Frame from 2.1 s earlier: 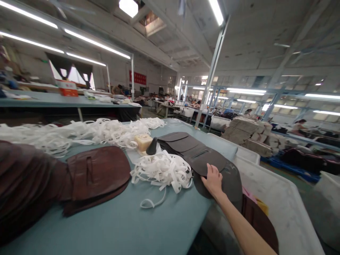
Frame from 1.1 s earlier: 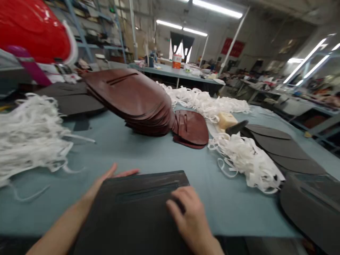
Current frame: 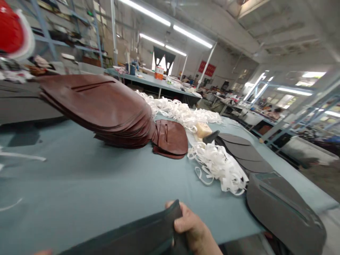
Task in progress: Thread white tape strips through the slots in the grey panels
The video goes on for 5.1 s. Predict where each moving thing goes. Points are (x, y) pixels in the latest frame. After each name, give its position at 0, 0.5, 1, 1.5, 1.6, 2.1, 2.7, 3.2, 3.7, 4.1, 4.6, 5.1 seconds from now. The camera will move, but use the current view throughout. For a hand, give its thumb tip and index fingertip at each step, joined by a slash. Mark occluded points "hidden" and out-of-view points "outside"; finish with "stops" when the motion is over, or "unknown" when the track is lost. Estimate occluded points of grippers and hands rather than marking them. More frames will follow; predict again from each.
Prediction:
grey slotted panel with brown leather face: (133, 242) (126, 240) (131, 242) outside stops
white tape strip: (202, 178) (202, 178) (201, 176) (168, 196) (165, 198) (123, 239) (116, 211) (115, 200) (115, 199) (115, 200) (115, 200) (122, 196)
right hand: (178, 233)/(168, 223) (171, 215)/(172, 202) (205, 184)/(204, 178) (172, 197)/(171, 201) (172, 198)/(172, 203) (154, 230)/(152, 238) (151, 207)/(152, 213) (149, 197)/(151, 204) (151, 195)/(152, 203) (154, 195)/(154, 200) (154, 196)/(154, 201) (153, 190)/(153, 188)

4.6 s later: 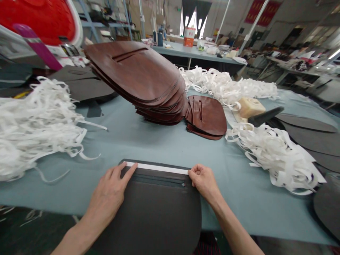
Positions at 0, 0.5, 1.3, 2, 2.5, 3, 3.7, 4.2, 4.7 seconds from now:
grey slotted panel with brown leather face: (151, 211) (151, 211) (151, 211) (154, 213) (148, 207) (144, 195) (171, 206) stops
white tape strip: (158, 169) (165, 166) (179, 168) (169, 164) (164, 163) (179, 165) stops
white tape strip: hidden hidden (86, 156) (86, 156) (86, 156) (69, 154) (88, 158) (133, 176) (173, 193)
left hand: (116, 181)/(135, 165) (136, 165)/(139, 154) (137, 158)/(143, 156) (137, 161)/(143, 159) (137, 163)/(142, 160) (76, 162)/(86, 154) (101, 163)/(106, 164) (91, 154)/(92, 145) (142, 192)/(144, 199)
right hand: (191, 172)/(191, 177) (190, 167)/(190, 165) (152, 160)/(143, 158) (190, 179)/(181, 173) (176, 176)/(170, 171) (169, 172)/(174, 165) (103, 165)/(96, 168) (151, 187)/(152, 192) (199, 192)/(195, 191)

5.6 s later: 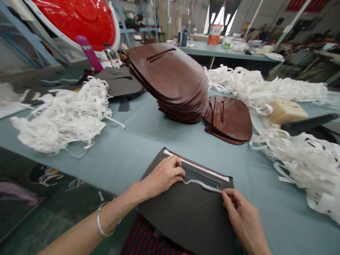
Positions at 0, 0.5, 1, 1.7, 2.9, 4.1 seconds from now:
grey slotted panel with brown leather face: (186, 204) (186, 204) (186, 204) (186, 204) (183, 204) (170, 193)
white tape strip: (202, 184) (193, 181) (191, 178) (190, 178) (183, 175) (195, 185)
left hand: (183, 177)/(185, 175) (167, 168)/(165, 172) (162, 165)/(163, 168) (164, 170)/(167, 168) (171, 171)/(173, 160) (157, 164)/(166, 158)
right hand: (224, 194)/(223, 197) (221, 194)/(221, 199) (219, 192)/(221, 199) (223, 192)/(222, 199) (200, 183)/(196, 186) (171, 166)/(166, 163)

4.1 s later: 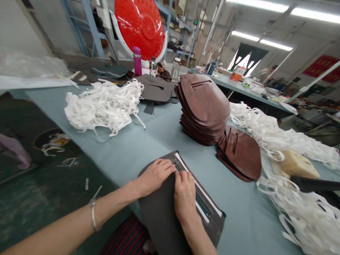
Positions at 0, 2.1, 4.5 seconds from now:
grey slotted panel with brown leather face: (175, 209) (182, 177) (202, 197)
white tape strip: (199, 210) hidden (188, 202)
white tape strip: hidden (117, 127) (188, 185)
left hand: (169, 175)/(178, 172) (121, 135)/(122, 133) unknown
right hand: (180, 181)/(175, 176) (144, 166)/(142, 172) (201, 190)/(200, 194)

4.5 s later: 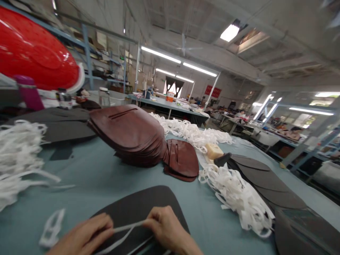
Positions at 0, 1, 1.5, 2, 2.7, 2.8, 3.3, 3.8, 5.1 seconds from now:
grey slotted panel with brown leather face: (141, 223) (141, 223) (141, 223) (137, 221) (131, 219) (131, 219) (131, 219) (131, 219) (130, 211)
white tape strip: hidden outside outside outside outside outside outside outside (130, 245)
white tape strip: (142, 245) (142, 245) (142, 245) (138, 240) (130, 231) (130, 231) (130, 231) (130, 231) (126, 219)
white tape strip: (129, 227) (151, 225) (144, 234) (176, 201) (128, 248) (127, 248) (126, 247) (127, 246) (126, 234)
right hand: (146, 220)/(147, 226) (156, 220)/(157, 230) (181, 192)/(177, 200) (175, 208)/(175, 210) (159, 242)/outside (159, 243)/outside (159, 243)/outside (160, 240)/(165, 252) (147, 233)/(143, 242)

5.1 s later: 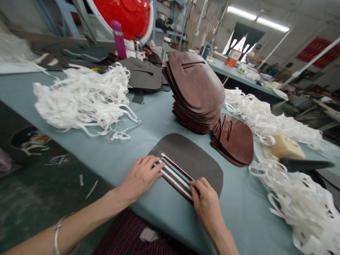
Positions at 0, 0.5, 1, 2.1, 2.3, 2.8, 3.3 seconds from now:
grey slotted panel with brown leather face: (186, 164) (186, 165) (186, 169) (187, 170) (188, 170) (191, 172) (193, 173)
white tape strip: (176, 183) (176, 182) (169, 175) (180, 189) (181, 190) (181, 192) (170, 186)
white tape strip: (178, 166) (178, 168) (170, 162) (182, 173) stops
white tape strip: (177, 177) (176, 176) (168, 170) (181, 184) (182, 184) (182, 184) (179, 183)
right hand: (193, 186)/(188, 189) (194, 184)/(193, 187) (176, 171)/(172, 173) (204, 205)/(197, 201) (205, 206)/(198, 202) (208, 209)/(200, 206) (172, 183)/(171, 176)

